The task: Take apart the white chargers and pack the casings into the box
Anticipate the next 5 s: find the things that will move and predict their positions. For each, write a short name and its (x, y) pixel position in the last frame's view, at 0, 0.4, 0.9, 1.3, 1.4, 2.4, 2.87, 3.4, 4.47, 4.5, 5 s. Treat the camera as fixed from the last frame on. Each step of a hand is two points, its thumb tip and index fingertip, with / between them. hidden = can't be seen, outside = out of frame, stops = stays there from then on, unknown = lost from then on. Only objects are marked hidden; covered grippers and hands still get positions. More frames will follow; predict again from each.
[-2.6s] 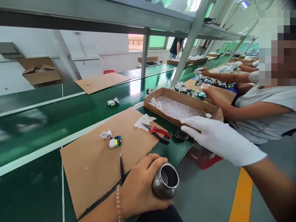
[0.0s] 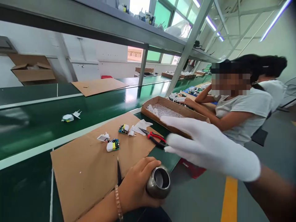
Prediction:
stainless steel bottle: (158, 183) (163, 194) (170, 188) (161, 179) (158, 178) (159, 179) (165, 177) (188, 147) (182, 146) (182, 145) (188, 161)
steel bottle lid with ring handle: hidden hidden (184, 144) (171, 169) (165, 168) (166, 174) (176, 168) (196, 140) (189, 138) (185, 137) (190, 147)
left hand: (163, 205)/(162, 165) (167, 204)/(171, 176) (166, 199)/(171, 170) (160, 188)/(165, 161) (161, 188)/(164, 161) (165, 206)/(165, 163) (170, 198)/(171, 167) (195, 153)/(186, 145) (191, 155)/(181, 141) (191, 157)/(181, 140) (191, 176)/(193, 149)
right hand: (168, 145)/(156, 132) (177, 144)/(170, 140) (174, 153)/(175, 134) (163, 190)/(171, 160) (159, 190)/(168, 161) (153, 178)/(168, 166) (172, 190)/(177, 162) (185, 141)/(197, 132) (187, 147)/(193, 136) (188, 149)/(194, 138) (179, 150)/(177, 143)

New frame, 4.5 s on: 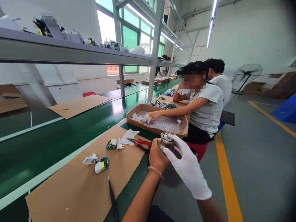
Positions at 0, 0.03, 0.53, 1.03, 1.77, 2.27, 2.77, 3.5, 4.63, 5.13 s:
stainless steel bottle: (166, 147) (165, 146) (171, 160) (170, 152) (176, 153) (206, 139) (185, 145) (166, 155) (167, 157) (166, 160)
steel bottle lid with ring handle: (167, 138) (167, 138) (169, 147) (172, 144) (181, 144) (231, 129) (196, 130) (170, 138) (174, 144) (187, 163)
left hand: (174, 153)/(164, 142) (174, 155)/(164, 142) (177, 173)/(174, 147) (181, 162)/(169, 147) (181, 163)/(168, 145) (175, 165)/(174, 162) (175, 165)/(173, 159) (175, 163)/(176, 151) unknown
right hand: (167, 147)/(171, 136) (168, 149)/(172, 137) (161, 152)/(158, 146) (163, 140)/(166, 138) (169, 142)/(178, 132) (212, 122)/(225, 115) (183, 128)/(186, 123) (161, 139)/(163, 132) (164, 140)/(172, 145) (177, 156)/(174, 164)

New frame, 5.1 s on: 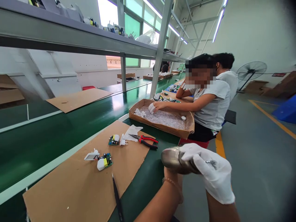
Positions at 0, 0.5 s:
stainless steel bottle: (178, 160) (191, 166)
steel bottle lid with ring handle: (203, 164) (214, 167)
right hand: (192, 155)/(187, 163) (210, 152)/(209, 164)

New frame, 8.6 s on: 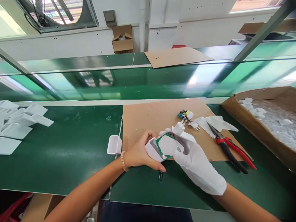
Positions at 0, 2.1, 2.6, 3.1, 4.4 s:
charger circuit board with white plug: (168, 144) (159, 157) (160, 158) (162, 159) hidden
white charger casing: (154, 150) (152, 154) (154, 154) (155, 155) (219, 199)
left hand: (166, 173)/(156, 141) (170, 168)/(162, 144) (171, 169)/(162, 146) (169, 165)/(162, 146) (165, 162)/(158, 134)
right hand: (171, 149)/(165, 131) (155, 176)/(157, 150) unknown

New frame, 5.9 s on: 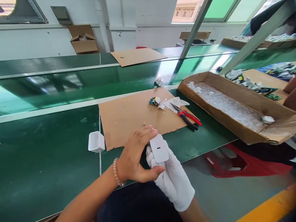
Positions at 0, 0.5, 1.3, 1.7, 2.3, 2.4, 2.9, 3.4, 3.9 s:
charger circuit board with white plug: (171, 131) (170, 136) (84, 65) stops
charger circuit board with white plug: (156, 102) (156, 102) (156, 102) (155, 102) (155, 95) (155, 95) (148, 92) (136, 93) (142, 110)
white charger casing: (159, 149) (169, 143) (89, 70) stops
white charger casing: (96, 142) (96, 142) (88, 140) (100, 136) (128, 136) (127, 136) (131, 137) (128, 134) (130, 136)
left hand: (164, 169)/(160, 133) (85, 159)/(96, 142) (98, 147)/(97, 133) (109, 138)/(101, 125) (132, 142)/(130, 126) (133, 142)/(130, 126) (135, 145)/(134, 129) (131, 143)/(133, 126) (134, 144)/(134, 129)
right hand: (162, 139)/(145, 140) (175, 154)/(175, 143) (123, 76)/(127, 77) (159, 103)/(161, 104) (155, 90)/(159, 93) (158, 87)/(161, 91) (152, 89)/(153, 91) (135, 98)/(135, 84) (144, 100)/(140, 104)

